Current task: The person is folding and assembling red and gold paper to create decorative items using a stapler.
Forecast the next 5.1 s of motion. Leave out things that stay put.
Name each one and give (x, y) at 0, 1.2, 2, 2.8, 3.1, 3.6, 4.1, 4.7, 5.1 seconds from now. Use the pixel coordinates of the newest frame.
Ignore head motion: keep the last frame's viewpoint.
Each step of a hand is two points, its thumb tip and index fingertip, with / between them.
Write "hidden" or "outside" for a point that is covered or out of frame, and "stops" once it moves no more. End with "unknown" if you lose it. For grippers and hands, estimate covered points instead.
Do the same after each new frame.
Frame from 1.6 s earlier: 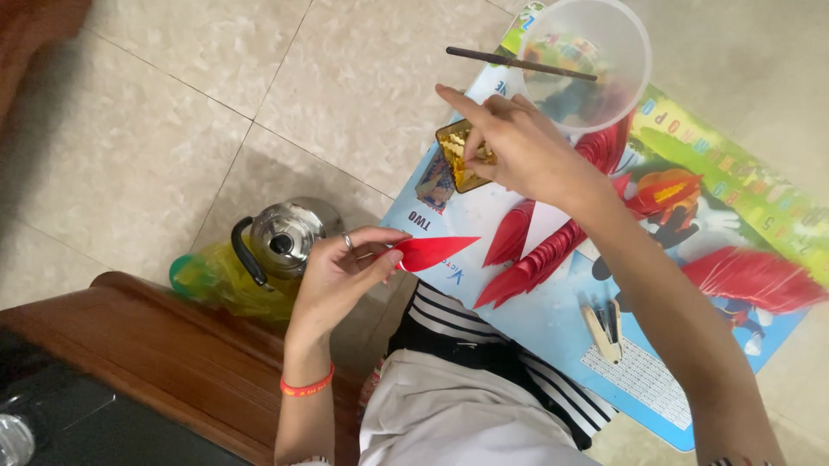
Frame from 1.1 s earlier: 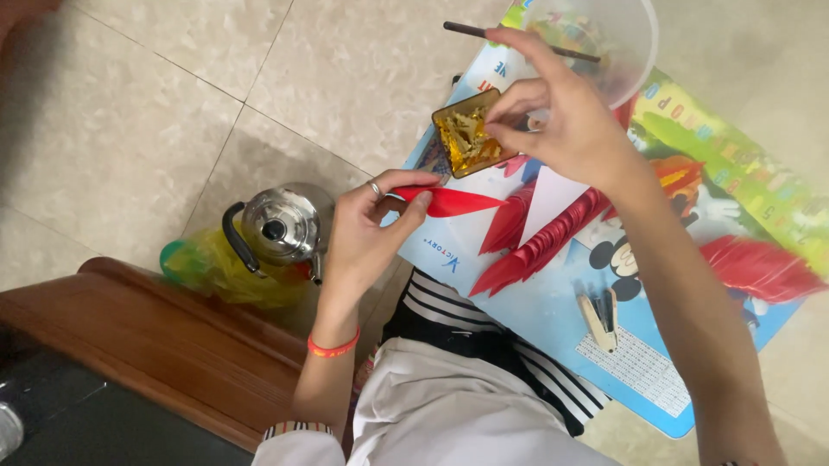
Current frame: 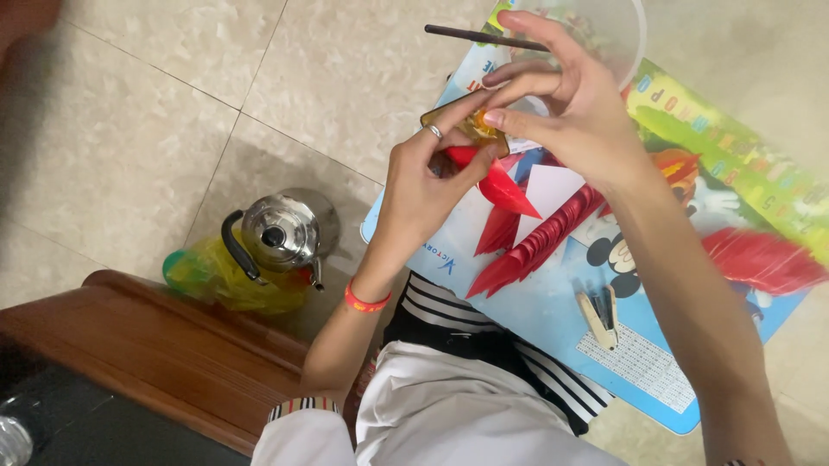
red folded paper petal: (499, 185) (484, 165) (522, 188) (550, 198) (553, 195) stops
gold foil strip: (484, 122) (521, 117) (541, 193) (564, 200) (563, 194) (569, 194) stops
left hand: (491, 152)/(484, 92) (483, 146)/(478, 100) (525, 186)/(532, 142) (541, 195)/(542, 173) (541, 193)/(543, 170) (547, 195)/(550, 171) (549, 197)/(546, 177) (547, 197)/(550, 173) (550, 199)/(553, 175)
right hand: (492, 126)/(504, 19) (532, 119)/(549, 16) (554, 198)/(588, 98) (591, 212)/(613, 118) (581, 216)/(612, 115) (591, 204)/(617, 117) (588, 211)/(612, 121) (586, 209)/(602, 124) (585, 222)/(597, 132)

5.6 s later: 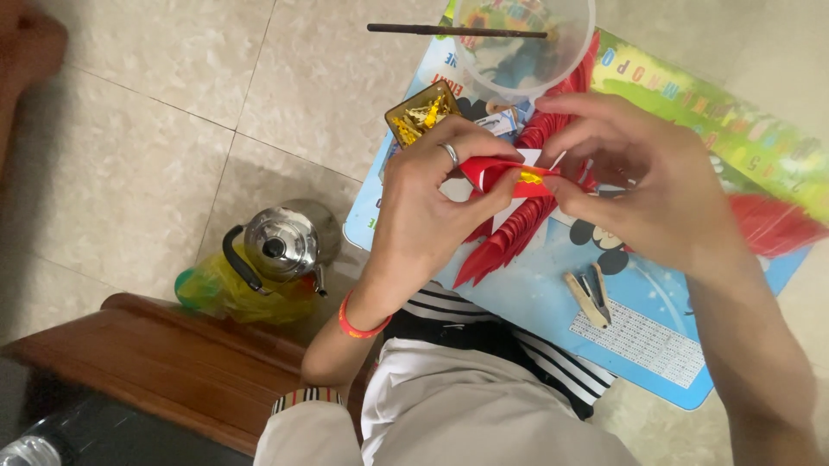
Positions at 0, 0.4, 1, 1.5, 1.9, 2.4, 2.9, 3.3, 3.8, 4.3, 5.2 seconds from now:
red folded paper petal: (516, 179) (515, 178) (518, 179) (526, 180) (535, 185) (544, 201) (542, 206) (554, 204) (638, 210) (677, 223) (618, 167)
gold foil strip: (531, 177) (531, 176) (533, 175) (539, 177) (544, 182) (554, 193) (546, 200) (565, 196) (646, 213) (698, 224) (633, 164)
nested red petals with gold trim: hidden hidden hidden hidden hidden hidden (623, 146) (623, 146) (623, 146) (623, 146) (601, 152)
left hand: (510, 179)/(507, 153) (508, 181)/(508, 152) (504, 179)/(505, 151) (508, 179)/(512, 152) (523, 196)/(522, 157) (544, 226)/(548, 183) (552, 229)/(557, 186) (557, 235)/(565, 174) (622, 211)/(641, 188) (652, 210)/(653, 163) (577, 193)/(594, 156)
right hand: (550, 191)/(544, 108) (550, 189)/(544, 112) (562, 198)/(541, 118) (552, 208)/(575, 133) (562, 205)/(586, 132) (577, 214)/(610, 123) (584, 253)/(614, 201) (629, 252)/(640, 195) (687, 226)/(763, 162) (714, 234)/(750, 192) (659, 155)/(669, 122)

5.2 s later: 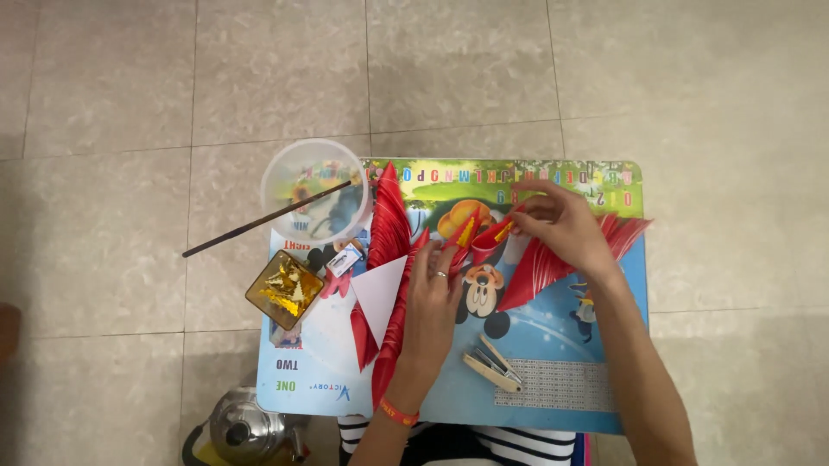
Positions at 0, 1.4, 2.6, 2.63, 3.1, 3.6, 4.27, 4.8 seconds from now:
red folded paper petal: (492, 238) (486, 258) (487, 246) (487, 245) (481, 244) (479, 251) (475, 255) (482, 247)
gold foil strip: (503, 232) (490, 252) (496, 239) (496, 239) (489, 241) (486, 248) (482, 251) (490, 240)
nested red petals with gold trim: (460, 239) (471, 244) (470, 249) (470, 249) (470, 255) (469, 261) (467, 263) (476, 254)
fanned stack of red paper petals: (551, 263) (551, 263) (551, 263) (551, 263) (551, 263) (551, 263) (551, 263) (568, 247)
left hand: (460, 279)/(455, 246) (466, 280)/(460, 236) (475, 282)/(463, 247) (475, 282)/(463, 248) (470, 282)/(458, 245) (472, 284)/(462, 246) (468, 284)/(459, 252) (533, 320)/(528, 283)
right hand: (516, 217)/(512, 188) (498, 237)/(496, 208) (510, 228)/(510, 199) (510, 228)/(511, 199) (502, 230)/(507, 205) (497, 237)/(498, 212) (507, 232)/(504, 214) (588, 260)/(602, 223)

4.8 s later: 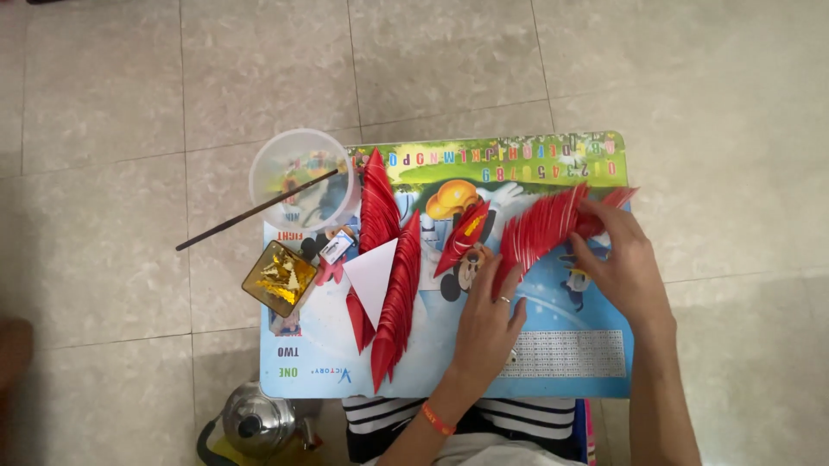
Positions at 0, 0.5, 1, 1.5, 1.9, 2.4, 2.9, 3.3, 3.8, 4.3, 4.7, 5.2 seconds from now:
red folded paper petal: hidden hidden hidden (496, 285) (467, 304) (452, 309) (435, 306) (388, 325) (342, 310) (345, 319) (348, 320) (364, 309)
fanned stack of red paper petals: (547, 225) (567, 217) (558, 224) (555, 229) (553, 232) (528, 244) stops
left hand: (522, 301)/(515, 265) (522, 291)/(516, 253) (510, 297)/(505, 267) (496, 306)/(496, 276) (471, 326)/(464, 295) (452, 337)/(442, 306) (436, 335)/(422, 306) (404, 339)/(383, 309) (343, 342)/(327, 320) (341, 345)/(329, 323) (345, 348)/(333, 325) (351, 335)/(344, 314)
right hand: (572, 237)/(583, 200) (533, 274)/(543, 221) (517, 295)/(517, 237) (517, 291)/(527, 228) (517, 294)/(519, 240) (499, 303)/(496, 250) (454, 333)/(436, 281) (406, 338)/(377, 294) (354, 176)/(344, 182) (311, 192)/(341, 187) (314, 202)/(359, 203) (321, 199)/(338, 197)

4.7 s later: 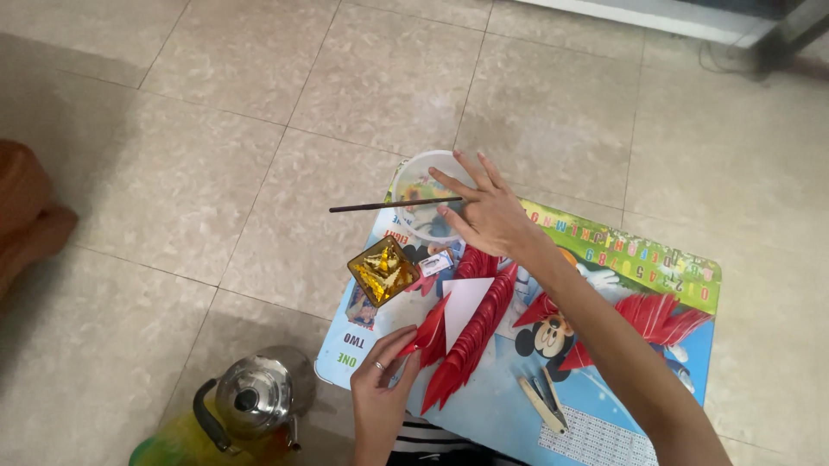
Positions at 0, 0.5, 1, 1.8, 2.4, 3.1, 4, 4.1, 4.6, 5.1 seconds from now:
red folded paper petal: (429, 330) (441, 326) (455, 287) (483, 311) (484, 319) (486, 317) (467, 326) (461, 324) (363, 319) (355, 314)
left hand: (417, 355)/(413, 329) (420, 345)/(418, 323) (419, 299)/(418, 272) (453, 320)/(461, 285) (451, 321)/(458, 294) (443, 318)/(451, 291) (421, 324)/(429, 297) (416, 327)/(423, 297) (336, 346)/(335, 323) (329, 339)/(329, 319)
right hand: (441, 214)/(467, 231) (466, 215)/(467, 218) (567, 241)/(505, 208) (540, 353)/(499, 312) (554, 377)/(499, 330) (595, 380)/(539, 328) (612, 416)/(539, 346) (613, 394)/(540, 336) (442, 307)/(426, 267) (409, 280)/(389, 241)

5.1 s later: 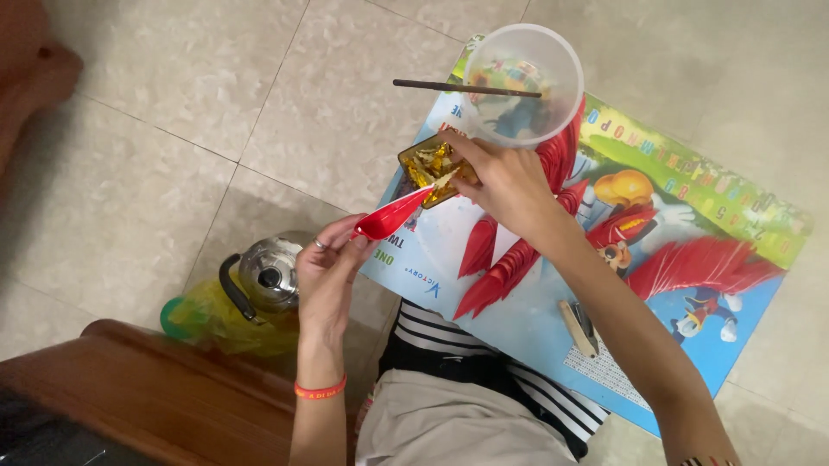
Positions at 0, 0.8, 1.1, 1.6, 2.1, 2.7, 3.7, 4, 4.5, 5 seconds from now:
red folded paper petal: (391, 215) (442, 231) (456, 213) (474, 218) (489, 220) (488, 219) (490, 231) (504, 228) (500, 236) (504, 238)
gold foil strip: (444, 180) (466, 173) (462, 167) (478, 189) (483, 202) (492, 221) (501, 229) (514, 225) (515, 234) (520, 233)
left hand: (361, 238)/(362, 217) (406, 219)/(417, 192) (430, 194)/(445, 183) (445, 190)/(460, 182) (459, 193)/(470, 181) (465, 197)/(474, 182) (484, 231)/(483, 204) (487, 231)/(483, 214) (499, 244)/(500, 221) (497, 243)/(503, 223)
right hand: (457, 185)/(444, 136) (491, 178)/(485, 118) (484, 172)/(480, 110) (507, 194)/(503, 139) (511, 200)/(513, 176) (561, 270)/(534, 217) (567, 288)/(530, 245) (599, 236)/(643, 147) (530, 241)/(538, 168) (544, 240)/(542, 174)

